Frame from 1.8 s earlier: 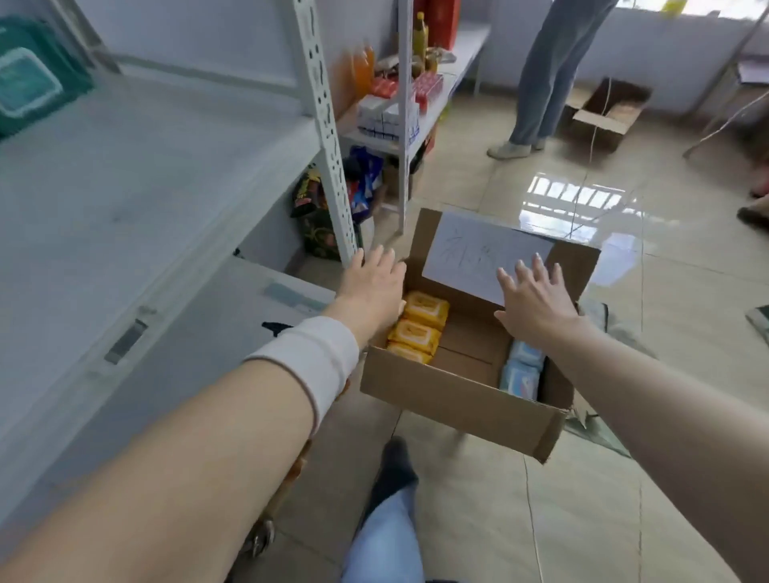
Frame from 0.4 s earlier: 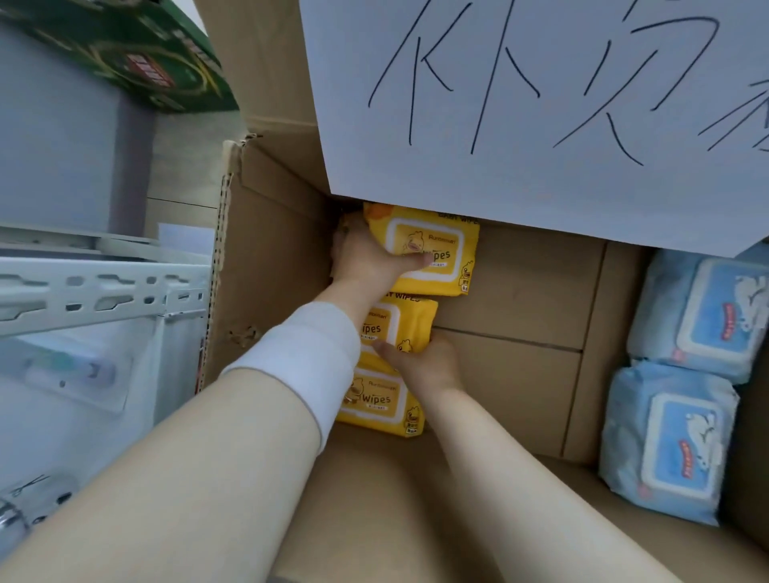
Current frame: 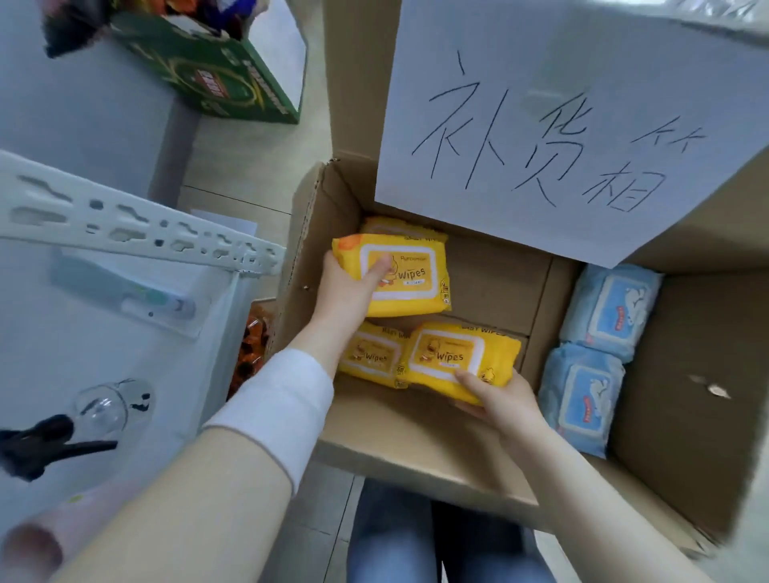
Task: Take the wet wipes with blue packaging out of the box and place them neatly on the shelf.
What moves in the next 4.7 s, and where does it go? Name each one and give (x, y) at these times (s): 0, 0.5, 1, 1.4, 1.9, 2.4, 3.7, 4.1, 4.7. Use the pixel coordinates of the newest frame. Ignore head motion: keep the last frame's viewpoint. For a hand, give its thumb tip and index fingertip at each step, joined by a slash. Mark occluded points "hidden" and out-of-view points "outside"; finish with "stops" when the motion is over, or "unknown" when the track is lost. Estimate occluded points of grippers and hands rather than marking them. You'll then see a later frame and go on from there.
yellow wet wipes pack: (402, 228) (402, 228) (402, 228) (402, 228) (402, 228) (402, 228) (402, 228) (398, 250) (398, 261)

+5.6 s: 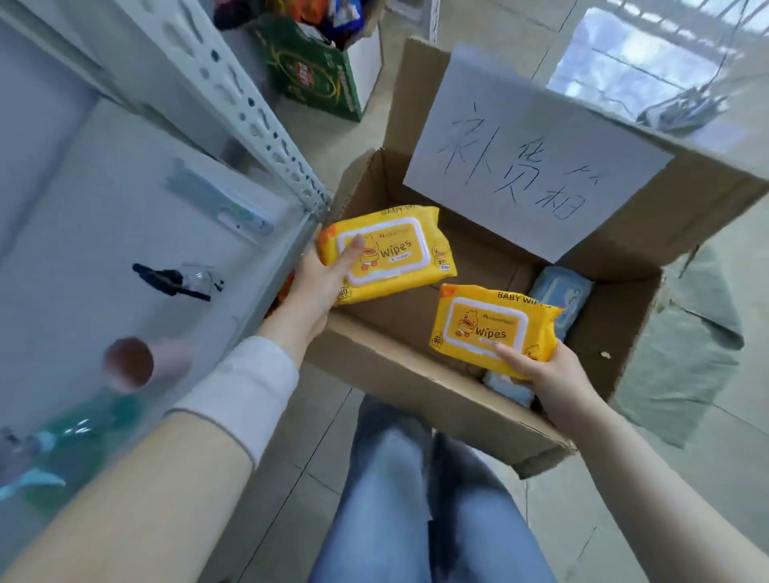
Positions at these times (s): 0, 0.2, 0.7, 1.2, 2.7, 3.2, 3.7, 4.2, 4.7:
yellow wet wipes pack: (387, 252) (253, 357) hidden hidden hidden hidden hidden hidden hidden
yellow wet wipes pack: (494, 329) (487, 417) hidden hidden hidden hidden hidden hidden hidden
blue wet wipes pack: (511, 385) (511, 385) (511, 385) (511, 385) (511, 385) (511, 385) (511, 385) (518, 359) (442, 286)
blue wet wipes pack: (561, 295) (561, 295) (561, 295) (561, 295) (561, 295) (561, 295) (561, 295) (555, 306) (526, 316)
left hand: (366, 226)/(343, 229) (200, 326)/(190, 294) unknown
right hand: (494, 346)/(500, 329) (497, 418)/(497, 365) unknown

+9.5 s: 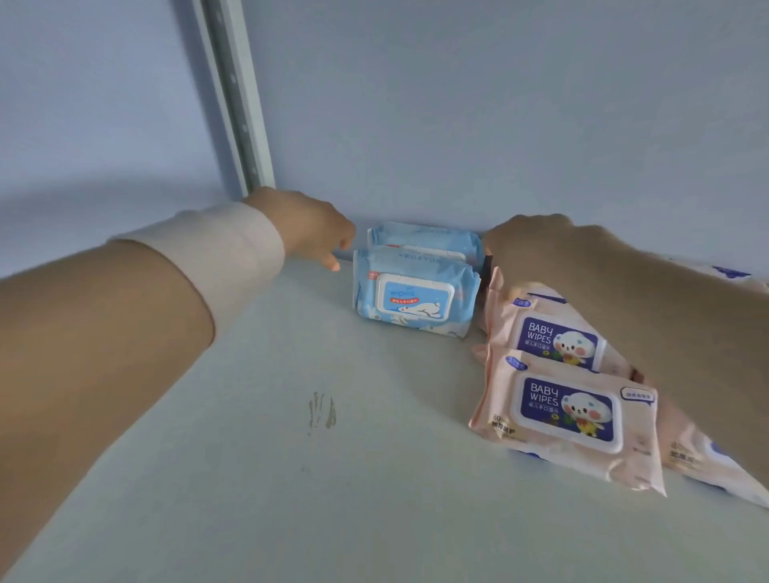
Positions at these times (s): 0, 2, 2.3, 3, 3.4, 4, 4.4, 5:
pink wet wipes pack: (570, 417) (570, 417) (560, 418) (565, 355) (562, 358) (564, 356) (557, 344) (554, 347)
pink wet wipes pack: (559, 337) (559, 337) (559, 337) (563, 302) (566, 304) (569, 302) stops
left hand: (341, 264)/(343, 242) (491, 309)/(485, 275) (531, 371)/(491, 348) (527, 321)/(512, 287) (528, 363)/(529, 302) (519, 362)/(532, 277) (499, 327)/(522, 276) (552, 353)/(550, 263)

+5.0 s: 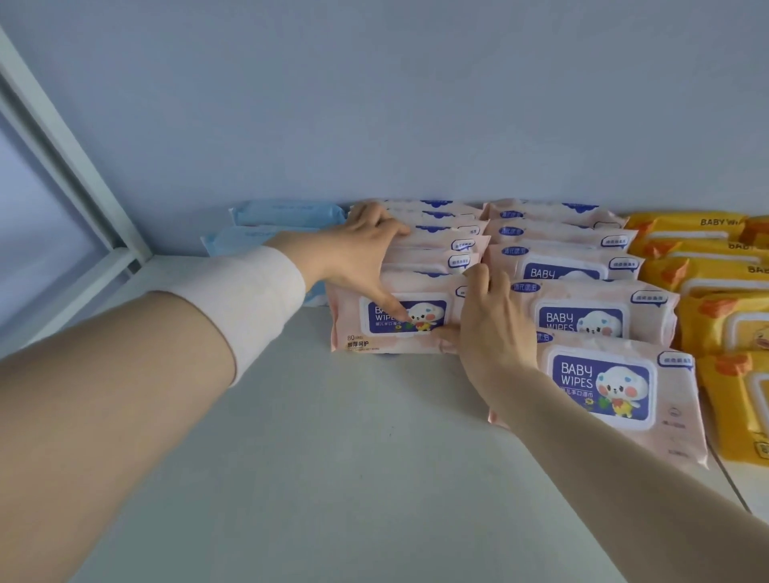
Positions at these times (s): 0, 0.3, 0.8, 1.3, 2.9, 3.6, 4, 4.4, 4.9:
pink wet wipes pack: (402, 314) (399, 314) (403, 310) (403, 310) (404, 308) (445, 320) stops
pink wet wipes pack: (603, 391) (603, 391) (603, 391) (603, 391) (603, 391) (603, 391) (614, 415) (608, 366) (588, 337)
pink wet wipes pack: (421, 260) (411, 263) (416, 265) (413, 260) (416, 250) (407, 253) stops
pink wet wipes pack: (591, 313) (591, 313) (591, 313) (591, 313) (591, 313) (591, 313) (591, 313) (597, 299) (593, 276)
left hand: (404, 320)/(405, 225) (439, 240)/(405, 241) (420, 229)/(407, 232) (384, 327)/(399, 241) (383, 312)/(385, 227) (474, 299)/(466, 248) (566, 424)/(538, 336) (554, 387)/(541, 298) (531, 342)/(539, 253)
right hand: (442, 328)/(472, 273) (448, 321)/(475, 272) (465, 309)/(483, 289) (445, 325)/(473, 270) (429, 331)/(467, 251) unknown

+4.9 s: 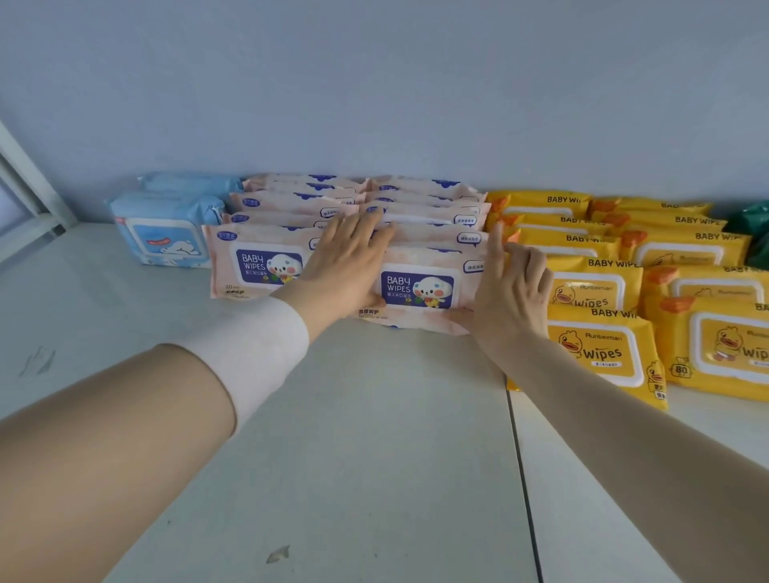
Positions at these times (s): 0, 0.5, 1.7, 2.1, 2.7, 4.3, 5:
yellow wet wipes pack: (585, 288) (585, 288) (585, 288) (585, 288) (585, 288) (562, 244) (610, 249)
yellow wet wipes pack: (595, 355) (595, 355) (595, 355) (595, 355) (565, 350) (577, 288) (726, 309)
pink wet wipes pack: (418, 288) (417, 272) stops
left hand: (383, 296)/(392, 219) (385, 277)/(392, 203) (396, 270)/(393, 216) (408, 262)/(403, 218) (545, 362)/(530, 294) (530, 303)/(537, 216) unknown
right hand: (437, 300)/(499, 217) (447, 291)/(491, 238) (450, 288)/(485, 276) (463, 284)/(479, 294) (646, 399)/(651, 343) (576, 307)/(627, 230) unknown

